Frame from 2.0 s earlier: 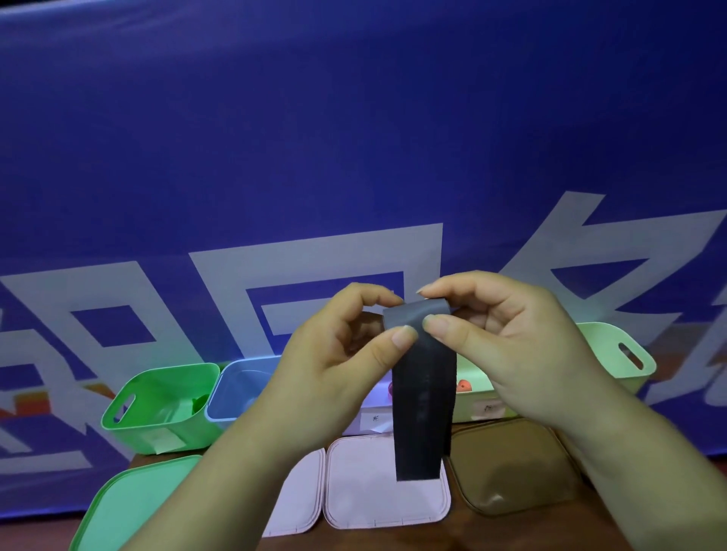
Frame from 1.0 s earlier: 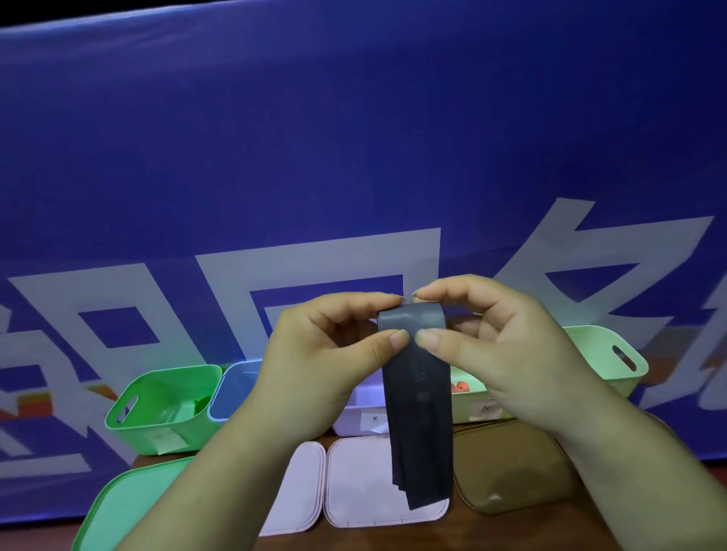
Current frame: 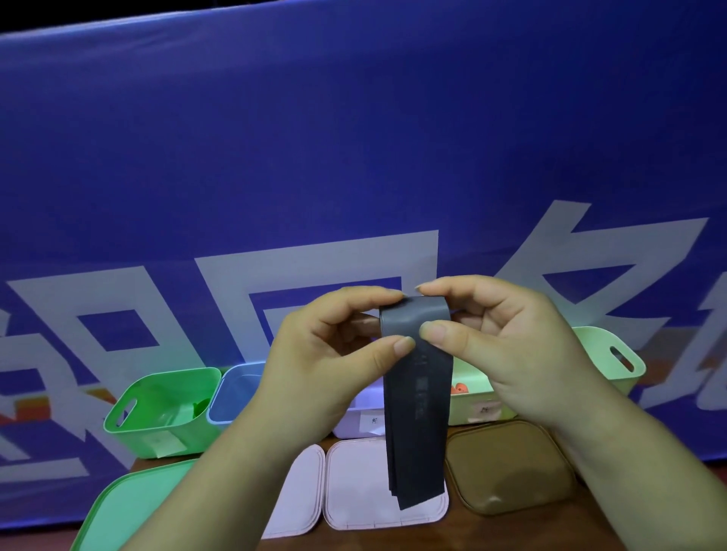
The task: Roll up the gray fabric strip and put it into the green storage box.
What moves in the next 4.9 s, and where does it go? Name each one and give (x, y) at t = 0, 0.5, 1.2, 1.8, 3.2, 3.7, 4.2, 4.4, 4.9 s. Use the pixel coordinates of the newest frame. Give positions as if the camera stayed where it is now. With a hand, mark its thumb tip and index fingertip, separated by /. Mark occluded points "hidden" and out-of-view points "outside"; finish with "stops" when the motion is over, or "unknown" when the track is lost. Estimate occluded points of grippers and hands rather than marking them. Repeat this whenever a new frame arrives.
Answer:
gray fabric strip: (417, 398) (422, 392) (418, 391) (419, 397) (418, 383) (420, 378) (415, 373) stops
left hand: (403, 344)/(399, 292) (402, 342)/(398, 296) (405, 343)/(403, 292) (410, 340)/(404, 286) (406, 345)/(400, 282) (403, 340)/(397, 289) (393, 333)/(394, 290) (395, 333)/(395, 289) (405, 350)/(396, 287)
right hand: (432, 335)/(419, 289) (431, 339)/(416, 288) (435, 336)/(423, 290) (443, 333)/(423, 292) (439, 330)/(425, 281) (439, 327)/(420, 283) (424, 348)/(418, 288) (431, 348)/(420, 292) (436, 333)/(426, 288)

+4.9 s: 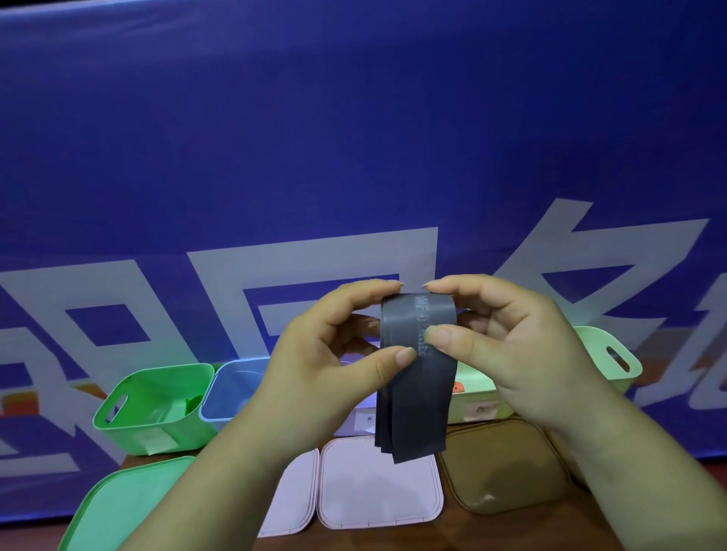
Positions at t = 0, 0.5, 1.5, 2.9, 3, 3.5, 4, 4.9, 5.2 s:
left hand: (405, 354)/(396, 287) (397, 343)/(392, 289) (412, 351)/(399, 283) (399, 335)/(404, 291) (409, 338)/(403, 288) (410, 356)/(405, 295) (398, 349)/(398, 298) (408, 366)/(407, 304) (400, 359)/(401, 305)
right hand: (438, 337)/(428, 289) (429, 339)/(427, 283) (433, 339)/(429, 293) (440, 344)/(428, 295) (440, 341)/(429, 294) (446, 329)/(430, 295) (438, 352)/(428, 291) (452, 332)/(432, 301) (455, 339)/(434, 288)

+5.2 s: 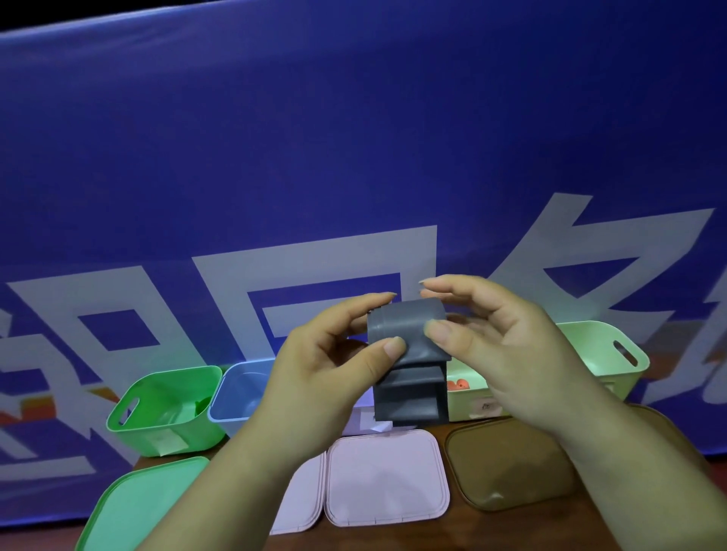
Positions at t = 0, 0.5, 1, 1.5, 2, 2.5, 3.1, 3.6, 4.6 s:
gray fabric strip: (409, 360) (406, 365) (417, 390) (442, 420) (452, 436) (416, 410) (460, 386) (552, 347) (592, 364)
left hand: (391, 353)/(393, 301) (380, 332)/(384, 291) (414, 414)/(416, 340) (445, 425)/(427, 360) (446, 437)/(440, 380) (415, 465)/(406, 376) (460, 404)/(456, 369) (554, 358)/(553, 339) (593, 375)/(588, 358)
right hand: (442, 332)/(424, 284) (436, 341)/(419, 306) (447, 343)/(431, 320) (482, 374)/(448, 348) (472, 426)/(462, 391) (437, 393)/(427, 376) (477, 383)/(473, 362) (607, 367)/(603, 356) (647, 413)/(661, 393)

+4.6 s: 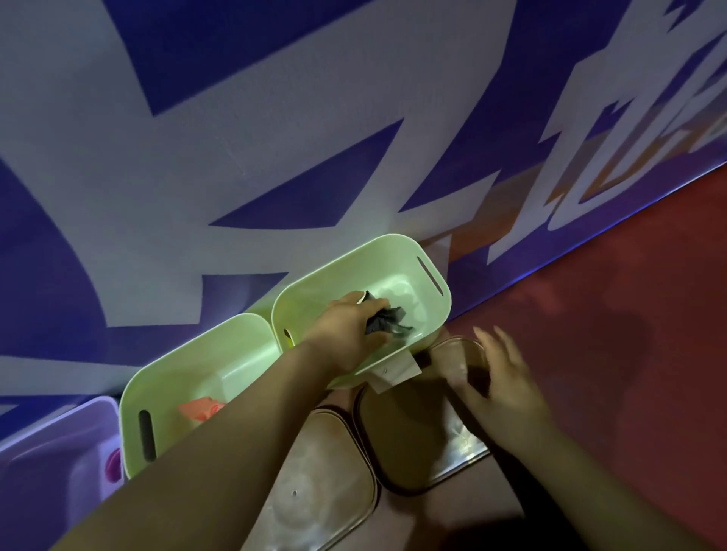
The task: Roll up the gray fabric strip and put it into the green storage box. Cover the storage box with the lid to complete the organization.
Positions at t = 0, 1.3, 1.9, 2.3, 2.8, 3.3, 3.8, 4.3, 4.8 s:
gray fabric strip: (384, 318) (360, 465) (360, 465) (360, 465) hidden hidden hidden hidden hidden
brown lid: (426, 417) (439, 547) (405, 509) (387, 398) (355, 311) (360, 309) stops
left hand: (388, 334)/(386, 298) outside/(358, 525) (285, 542)/(273, 506) (317, 406)/(281, 371) (345, 353)/(294, 304) (341, 333)/(303, 294) (341, 333)/(309, 292) (345, 334)/(308, 291) (353, 336)/(315, 293)
right hand: (452, 379)/(475, 329) outside (496, 511)/(497, 424) (457, 423)/(466, 352) (402, 322)/(415, 267) (400, 317)/(419, 265) (396, 317)/(418, 261) (391, 314)/(418, 261) (401, 312)/(424, 261)

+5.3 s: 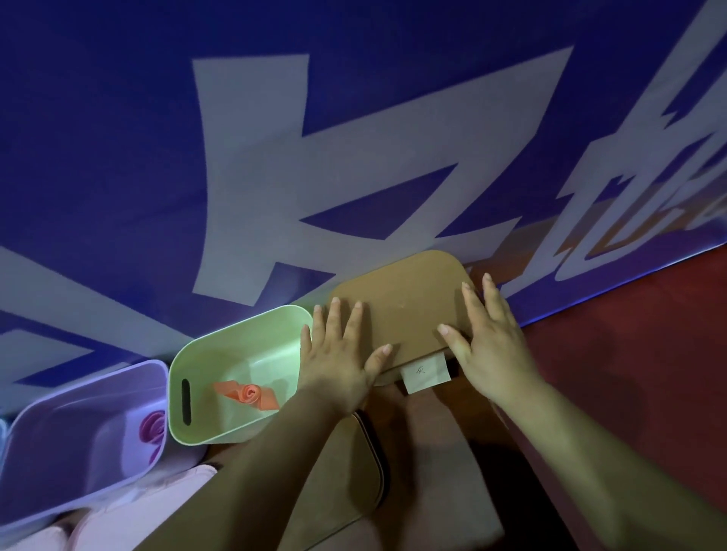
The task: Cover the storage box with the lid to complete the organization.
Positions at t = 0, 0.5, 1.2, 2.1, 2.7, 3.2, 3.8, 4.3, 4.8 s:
brown lid: (320, 479) (320, 479) (307, 507) (241, 504) (237, 380) (254, 366) (256, 364) (253, 363) (249, 366)
left hand: (386, 341)/(357, 299) outside/(261, 535) outside outside/(104, 498) (195, 478)/(175, 395) (224, 436)/(209, 366) (229, 428)/(210, 358) (231, 429)/(210, 358) (228, 433)/(211, 364)
right hand: (441, 327)/(466, 284) (355, 519)/(364, 463) outside/(345, 517) (269, 480)/(298, 426) (265, 351)/(280, 317) (269, 380)/(282, 329) (273, 379)/(292, 329) (268, 376)/(292, 323) (262, 382)/(286, 331)

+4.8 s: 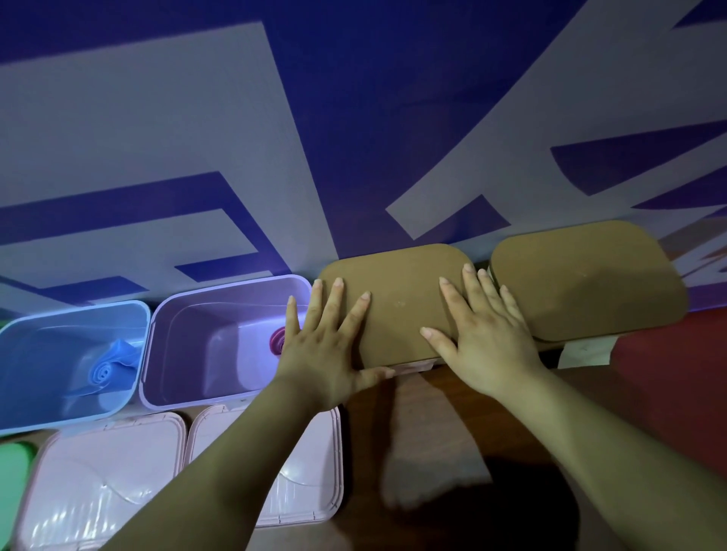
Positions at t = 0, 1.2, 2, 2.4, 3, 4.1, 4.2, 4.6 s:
pink lid: (268, 466) (268, 466) (266, 483) (234, 479) (218, 543) (243, 333) stops
left hand: (393, 368)/(364, 295) (281, 504)/(257, 437) outside/(216, 540) outside/(183, 534) (81, 523)/(73, 491) (194, 408)/(186, 336) (199, 405)/(188, 335) (197, 400)/(191, 332)
right hand: (427, 325)/(448, 277) (355, 479)/(365, 417) outside/(321, 534) (278, 531)/(281, 505) (247, 513)/(233, 478) (249, 367)/(268, 311) stops

